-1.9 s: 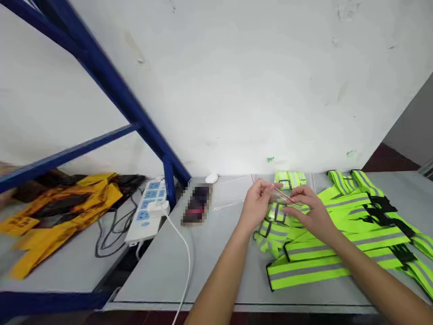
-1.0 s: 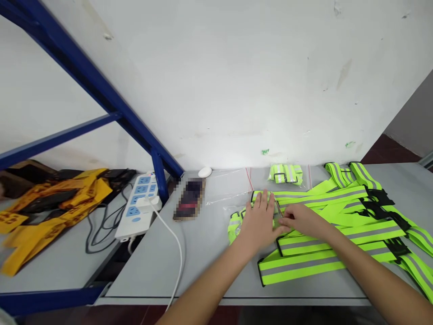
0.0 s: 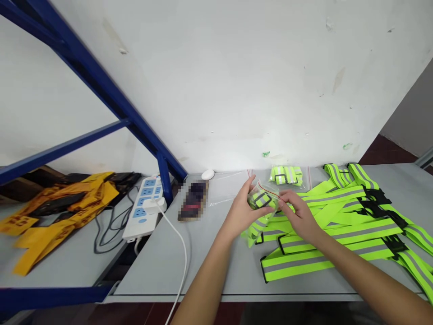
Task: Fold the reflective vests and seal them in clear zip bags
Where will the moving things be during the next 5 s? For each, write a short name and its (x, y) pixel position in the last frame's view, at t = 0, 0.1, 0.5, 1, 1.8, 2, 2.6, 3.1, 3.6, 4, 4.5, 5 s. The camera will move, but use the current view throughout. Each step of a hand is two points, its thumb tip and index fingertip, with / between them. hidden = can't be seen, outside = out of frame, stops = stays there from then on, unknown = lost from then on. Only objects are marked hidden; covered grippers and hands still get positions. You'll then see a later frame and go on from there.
folded reflective vest in clear zip bag: (260, 212) (264, 213) (278, 202) (295, 201) (292, 198) (291, 200) (289, 205) (286, 206) (287, 203) (290, 206) (294, 208) (294, 206)
left hand: (272, 207)/(254, 176) (263, 199)/(251, 170) (271, 204)/(271, 180) (295, 206)/(297, 206) (297, 201)/(296, 205) (294, 202)/(287, 206) (283, 194)/(275, 197) (277, 194)/(272, 197) (284, 194)/(278, 184) (291, 200)/(287, 189) (293, 201)/(290, 189) (287, 194)/(295, 191)
right hand: (281, 202)/(280, 209) (284, 198)/(279, 203) (293, 192)/(287, 195) (312, 188)/(306, 189) (301, 184)/(297, 185) (302, 184)/(300, 188) (299, 191)/(299, 189) (296, 191)/(296, 192) (299, 190)/(303, 194) (296, 196)/(295, 194) (294, 201)/(293, 192) (298, 191)/(300, 195)

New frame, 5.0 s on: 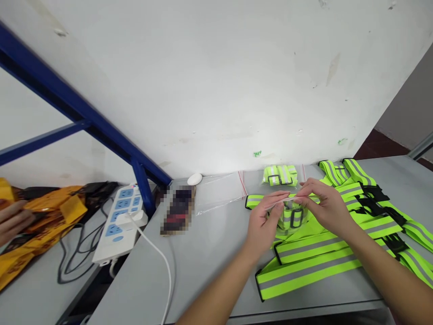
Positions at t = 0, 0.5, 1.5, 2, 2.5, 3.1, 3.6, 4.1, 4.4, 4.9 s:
folded reflective vest in clear zip bag: (291, 215) (294, 221) (284, 211) (284, 211) (281, 210) (286, 220) stops
left hand: (283, 202)/(292, 197) (285, 211)/(283, 201) (269, 197)/(267, 197) (267, 197)/(267, 201) (261, 194)/(264, 196) (283, 204)/(284, 199) (286, 207)/(287, 204) stops
right hand: (295, 198)/(297, 202) (294, 207)/(294, 207) (297, 190)/(301, 197) (298, 192)/(300, 199) (296, 193)/(297, 199) (296, 196)/(297, 205) (289, 205)/(289, 205) (289, 204)/(289, 206) (292, 203)/(292, 203) (291, 200)/(294, 208)

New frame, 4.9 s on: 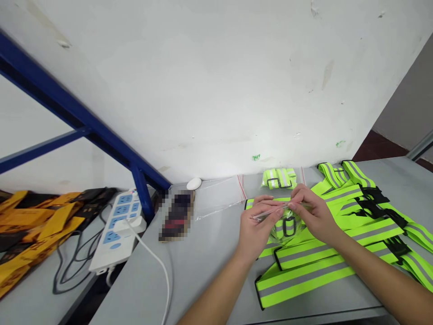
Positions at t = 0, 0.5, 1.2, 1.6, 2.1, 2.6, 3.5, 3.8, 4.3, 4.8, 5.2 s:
folded reflective vest in clear zip bag: (286, 225) (284, 217) (283, 214) (283, 215) (283, 222) (283, 219) (281, 202) (291, 206) (286, 205) (282, 200) (285, 195)
left hand: (283, 209)/(285, 209) (271, 202)/(273, 203) (268, 200)/(270, 194) (270, 201)/(274, 198) (277, 205)/(278, 206) (269, 203)/(271, 204) (282, 208)/(269, 184) (293, 200)/(287, 178) (295, 223)/(284, 193) (279, 204)/(272, 184) (280, 187)/(282, 179)
right hand: (290, 204)/(293, 212) (295, 197)/(299, 206) (295, 197)/(298, 205) (294, 200)/(297, 208) (291, 204)/(295, 210) (293, 203)/(295, 209) (295, 191)/(295, 200) (303, 207)/(303, 207) (284, 216)/(285, 192) (286, 219)/(290, 188) (296, 210)/(289, 185)

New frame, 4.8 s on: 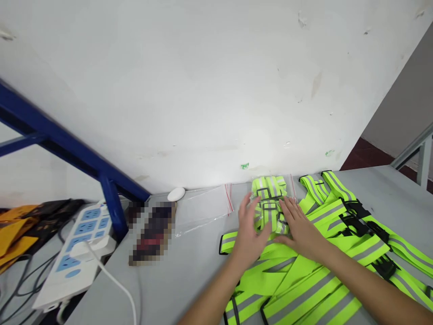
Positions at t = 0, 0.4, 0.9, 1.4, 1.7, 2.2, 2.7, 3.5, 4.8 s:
folded reflective vest in clear zip bag: (271, 215) (273, 211) (274, 181) stops
left hand: (268, 219)/(261, 197) (268, 204)/(270, 195) (271, 192)/(271, 174) (292, 259)/(291, 228) (285, 236)/(287, 213) (256, 227)/(265, 221) (260, 236)/(265, 220) (270, 225)/(278, 221) (269, 225)/(276, 228)
right hand: (275, 235)/(279, 201) (286, 224)/(279, 197) (284, 193)/(276, 175) (304, 203)/(297, 189) (293, 211)/(288, 201) (271, 258)/(266, 261) (265, 293)/(256, 241) (259, 290)/(253, 250) (256, 289)/(251, 258)

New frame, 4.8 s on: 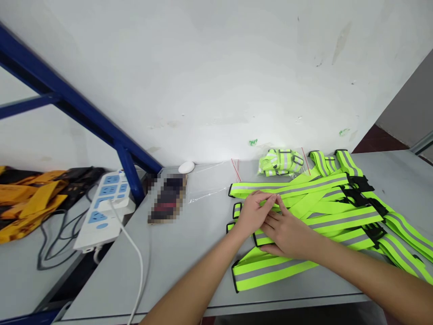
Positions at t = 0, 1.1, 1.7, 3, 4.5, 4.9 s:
neon reflective strap vest with black buckle: (325, 224) (325, 224) (325, 224) (325, 224) (364, 206) (359, 206)
left hand: (275, 196)/(281, 200) (276, 205)/(283, 199) (279, 208)/(284, 201) (338, 198)/(340, 193) (390, 177)/(399, 174) (387, 176)/(390, 178)
right hand: (260, 250)/(256, 224) (290, 239)/(274, 213) (327, 226)/(315, 201) (382, 218)/(380, 194) outside (432, 201)/(424, 202)

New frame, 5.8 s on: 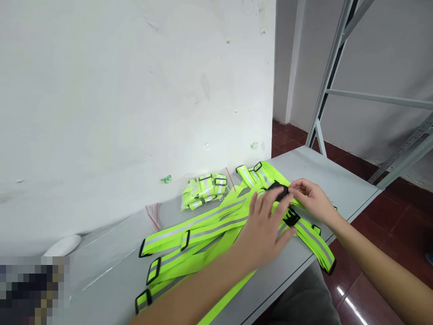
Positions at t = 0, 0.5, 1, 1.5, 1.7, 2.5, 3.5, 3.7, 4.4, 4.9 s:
neon reflective strap vest with black buckle: (242, 221) (244, 223) (239, 203) (238, 198) (237, 200) (243, 211) (244, 215) (244, 215) (247, 215) (248, 215)
left hand: (294, 227)/(292, 196) (271, 242)/(274, 219) (262, 223)/(266, 205) (260, 222)/(265, 205) (260, 222)/(265, 205) (241, 225)/(247, 200) (295, 207)/(292, 198) (296, 208)/(293, 202) (300, 197)/(298, 194) (298, 199)/(301, 195)
right hand: (289, 189)/(289, 189) (290, 231)/(289, 212) (278, 213)/(278, 195) (318, 205)/(314, 189) (316, 193)/(316, 184) (323, 193)/(323, 190) (282, 177)/(285, 177) (298, 166)/(295, 176) (298, 189)/(299, 193) (310, 191)/(310, 195)

